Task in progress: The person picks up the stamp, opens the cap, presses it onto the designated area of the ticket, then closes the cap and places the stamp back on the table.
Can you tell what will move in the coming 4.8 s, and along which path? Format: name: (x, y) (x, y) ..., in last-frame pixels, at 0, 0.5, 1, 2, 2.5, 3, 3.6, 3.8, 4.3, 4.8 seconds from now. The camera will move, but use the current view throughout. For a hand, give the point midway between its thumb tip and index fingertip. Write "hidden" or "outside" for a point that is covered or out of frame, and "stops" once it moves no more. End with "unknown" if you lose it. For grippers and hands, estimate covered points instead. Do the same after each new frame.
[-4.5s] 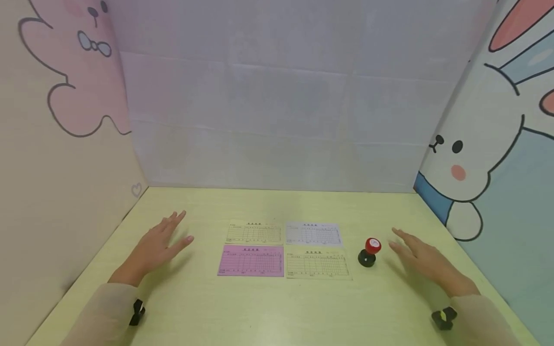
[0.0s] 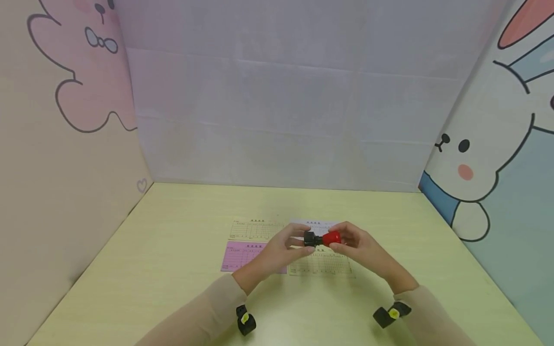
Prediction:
red-handled stamp with black base: (323, 239) (322, 237) (324, 236) (337, 237) (338, 236) (344, 235) (360, 233) (365, 234) (380, 230) (384, 233)
round black stamp cap: (306, 238) (305, 236) (302, 236) (293, 233) (294, 235) (300, 237) (322, 246) (331, 248) (348, 253) (356, 259)
left hand: (310, 239) (310, 237) (305, 236) (296, 233) (295, 235) (301, 236) (323, 246) (333, 248) (349, 253) (359, 260)
right hand: (328, 239) (326, 237) (331, 236) (340, 236) (341, 235) (346, 233) (359, 228) (364, 228) (381, 226) (386, 226)

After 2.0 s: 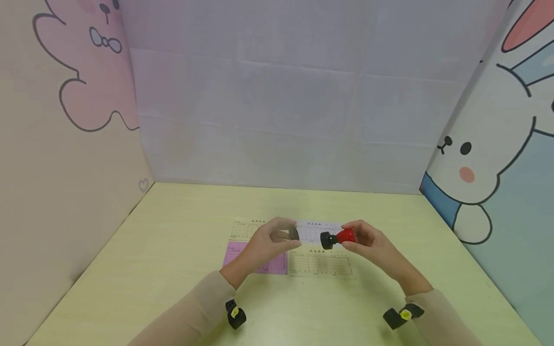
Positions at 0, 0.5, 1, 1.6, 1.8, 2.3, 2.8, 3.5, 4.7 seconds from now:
red-handled stamp with black base: (338, 238) (339, 238) (345, 236) (361, 235) (366, 235) (381, 232) (385, 235) stops
round black stamp cap: (293, 234) (294, 236) (301, 238) (322, 247) (332, 249) (348, 254) (357, 261) (367, 269) (367, 269)
left hand: (297, 234) (296, 236) (302, 237) (324, 248) (334, 249) (350, 255) (360, 262) (368, 271) (354, 264)
right hand: (341, 237) (342, 236) (347, 235) (360, 230) (365, 230) (382, 227) (387, 228) stops

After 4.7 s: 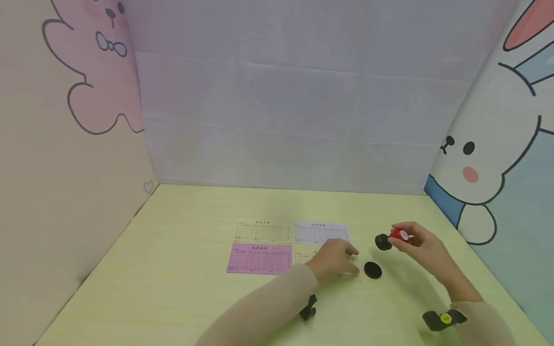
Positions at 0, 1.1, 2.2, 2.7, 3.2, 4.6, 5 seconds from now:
red-handled stamp with black base: (391, 238) (364, 233) (352, 233) (349, 232) (347, 233) (298, 223) (290, 223)
left hand: (358, 265) (314, 236) (245, 218) (238, 224) stops
right hand: (391, 232) (364, 228) (349, 227) (346, 227) (345, 228) (294, 218) (284, 217)

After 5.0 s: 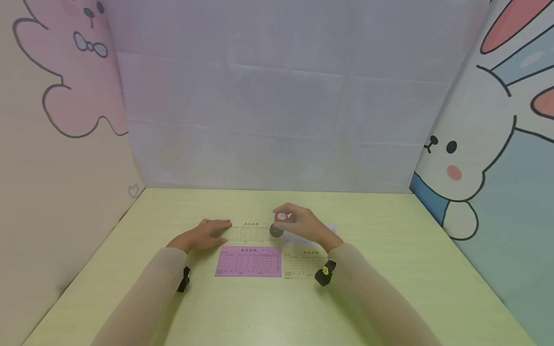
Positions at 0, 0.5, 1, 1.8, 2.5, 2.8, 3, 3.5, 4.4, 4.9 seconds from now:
red-handled stamp with black base: (279, 225) (272, 224) (268, 227) stops
right hand: (272, 219) (264, 219) (259, 223) stops

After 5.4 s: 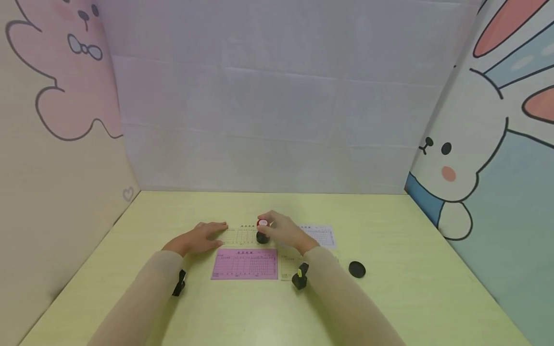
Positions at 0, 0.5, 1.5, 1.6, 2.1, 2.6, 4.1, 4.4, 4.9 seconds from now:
red-handled stamp with black base: (263, 231) (264, 231) (264, 230) (265, 230) (265, 228) (281, 226) (308, 225) (316, 226) (326, 229)
right hand: (256, 223) (257, 223) (257, 221) (259, 221) (262, 218) (276, 217) (304, 216) (312, 217) (323, 220)

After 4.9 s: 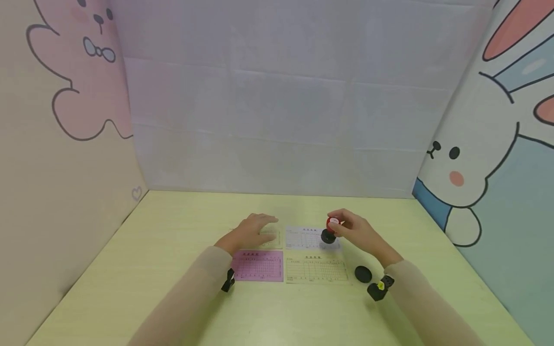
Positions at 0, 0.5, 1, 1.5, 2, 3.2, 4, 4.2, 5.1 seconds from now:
left hand: (275, 227) (286, 230) (288, 233) (290, 237) stops
right hand: (327, 222) (335, 224) (335, 226) (337, 228) (335, 227) (327, 225) stops

